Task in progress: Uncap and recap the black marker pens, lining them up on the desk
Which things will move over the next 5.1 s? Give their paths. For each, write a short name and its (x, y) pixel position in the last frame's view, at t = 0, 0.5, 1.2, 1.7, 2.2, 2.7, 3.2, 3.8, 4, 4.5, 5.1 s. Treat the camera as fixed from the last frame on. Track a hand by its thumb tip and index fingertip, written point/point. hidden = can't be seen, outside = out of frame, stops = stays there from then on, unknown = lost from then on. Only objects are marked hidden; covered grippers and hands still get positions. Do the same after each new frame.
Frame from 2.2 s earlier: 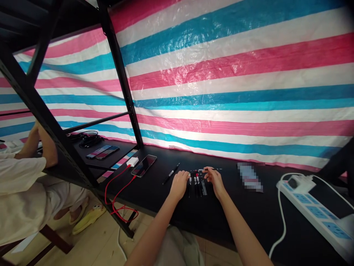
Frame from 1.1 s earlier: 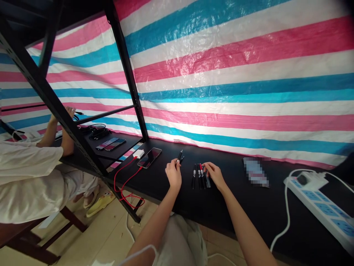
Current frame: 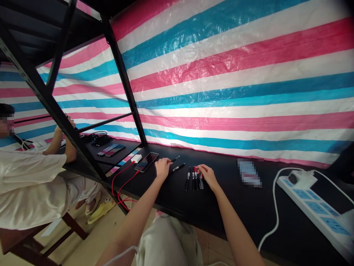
black marker pen: (173, 161) (174, 160) (177, 164) (171, 164) (170, 164) (166, 165) stops
black marker pen: (177, 168) (177, 168) (179, 167) (173, 165) (172, 165) (168, 167) stops
black marker pen: (188, 179) (188, 179) (188, 179) (188, 179) (188, 179) (188, 179) (182, 168) (187, 170) hidden hidden hidden
left hand: (171, 163)/(170, 162) (176, 159)/(174, 160) (180, 167)/(177, 165) (173, 166)/(172, 163) (172, 167)/(172, 162) (184, 169)/(181, 167) (184, 168)/(183, 168) (190, 171)/(190, 171) stops
right hand: (199, 166)/(196, 168) (199, 167)/(196, 169) (198, 167)/(195, 169) (198, 167)/(195, 169) (198, 167)/(194, 170) (201, 170)/(202, 173) (201, 173)/(203, 174) (206, 175)/(207, 175) (206, 175)/(207, 176) (205, 175)/(208, 177) (212, 175)/(213, 177)

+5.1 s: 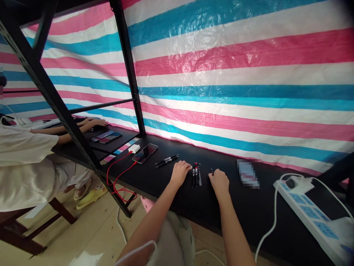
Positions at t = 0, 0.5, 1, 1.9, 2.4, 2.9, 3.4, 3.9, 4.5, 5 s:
black marker pen: hidden hidden hidden (189, 159) (172, 162) (170, 162) (172, 161) (169, 162) stops
left hand: (192, 168)/(191, 168) (193, 168)/(192, 169) (192, 167)/(192, 168) (187, 162)/(189, 162) (173, 164)/(173, 164) (176, 165)/(177, 164) (171, 161)/(172, 162) (177, 161)/(178, 159) (182, 164)/(184, 165) (182, 166)/(186, 168)
right hand: (212, 173)/(214, 175) (218, 162)/(215, 163) (218, 163)/(216, 164) (208, 163)/(203, 161) (205, 164)/(201, 166) (203, 165)/(200, 167) (201, 164)/(198, 167) stops

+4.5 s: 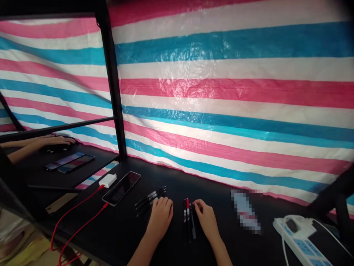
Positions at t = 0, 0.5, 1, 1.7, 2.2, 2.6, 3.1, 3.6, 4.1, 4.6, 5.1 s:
black marker pen: (185, 217) (185, 217) (185, 217) (185, 217) (185, 217) (177, 209) (166, 212) (172, 211) (173, 210) (173, 211) (179, 200)
right hand: (197, 204)/(194, 207) (194, 203)/(192, 207) (196, 201)/(194, 205) (195, 213)/(196, 215) (197, 216)/(195, 214) (198, 213)/(193, 202) (201, 208)/(199, 213) (206, 206)/(197, 204) (207, 203)/(197, 202) (206, 205)/(198, 206) (204, 209)/(198, 199)

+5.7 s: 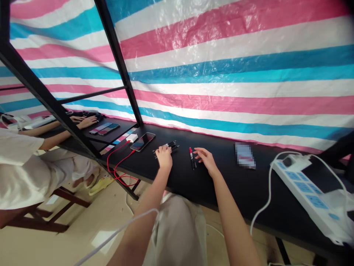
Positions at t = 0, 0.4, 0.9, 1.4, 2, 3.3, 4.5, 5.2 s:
marker pen with red end: (192, 158) (192, 158) (192, 158) (189, 155) (186, 150) (180, 145) (166, 154) (166, 154)
slim grey pen: (195, 162) (195, 162) (195, 162) (197, 155) (206, 152) hidden hidden hidden
left hand: (170, 150)/(172, 148) (168, 149)/(169, 144) (182, 150)/(182, 152) (192, 156)/(188, 154) (188, 152)/(186, 151) (180, 148)/(181, 147) (190, 161)/(190, 155) unknown
right hand: (199, 152)/(195, 149) (196, 152)/(192, 151) (197, 156)/(196, 156) (199, 158)/(200, 157) (207, 154)/(207, 155) (194, 153)/(193, 148) (200, 151)/(197, 152) (201, 154)/(197, 155)

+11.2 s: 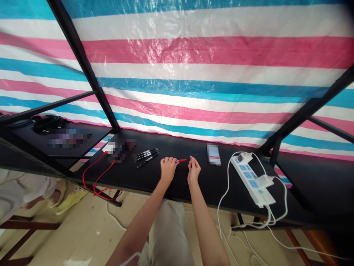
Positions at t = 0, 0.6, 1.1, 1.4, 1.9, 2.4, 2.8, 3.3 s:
black marker pen: (148, 159) (148, 159) (148, 159) (148, 159) (148, 159) (148, 159) (149, 159) (164, 159)
slim grey pen: hidden (189, 169) (184, 166) (181, 167) hidden hidden hidden (178, 167)
left hand: (178, 163)/(177, 162) (174, 160)/(172, 161) (176, 160)/(173, 163) (178, 162)/(175, 165) (176, 164)/(175, 167) (165, 161)/(164, 160) (146, 161)/(146, 158) (165, 160)/(167, 157)
right hand: (194, 159)/(191, 157) (200, 160)/(196, 161) (187, 158)/(189, 155) (184, 159)/(185, 156) (180, 163)/(179, 160) (182, 163)/(182, 158) (184, 163)/(184, 157) (181, 160)/(179, 158)

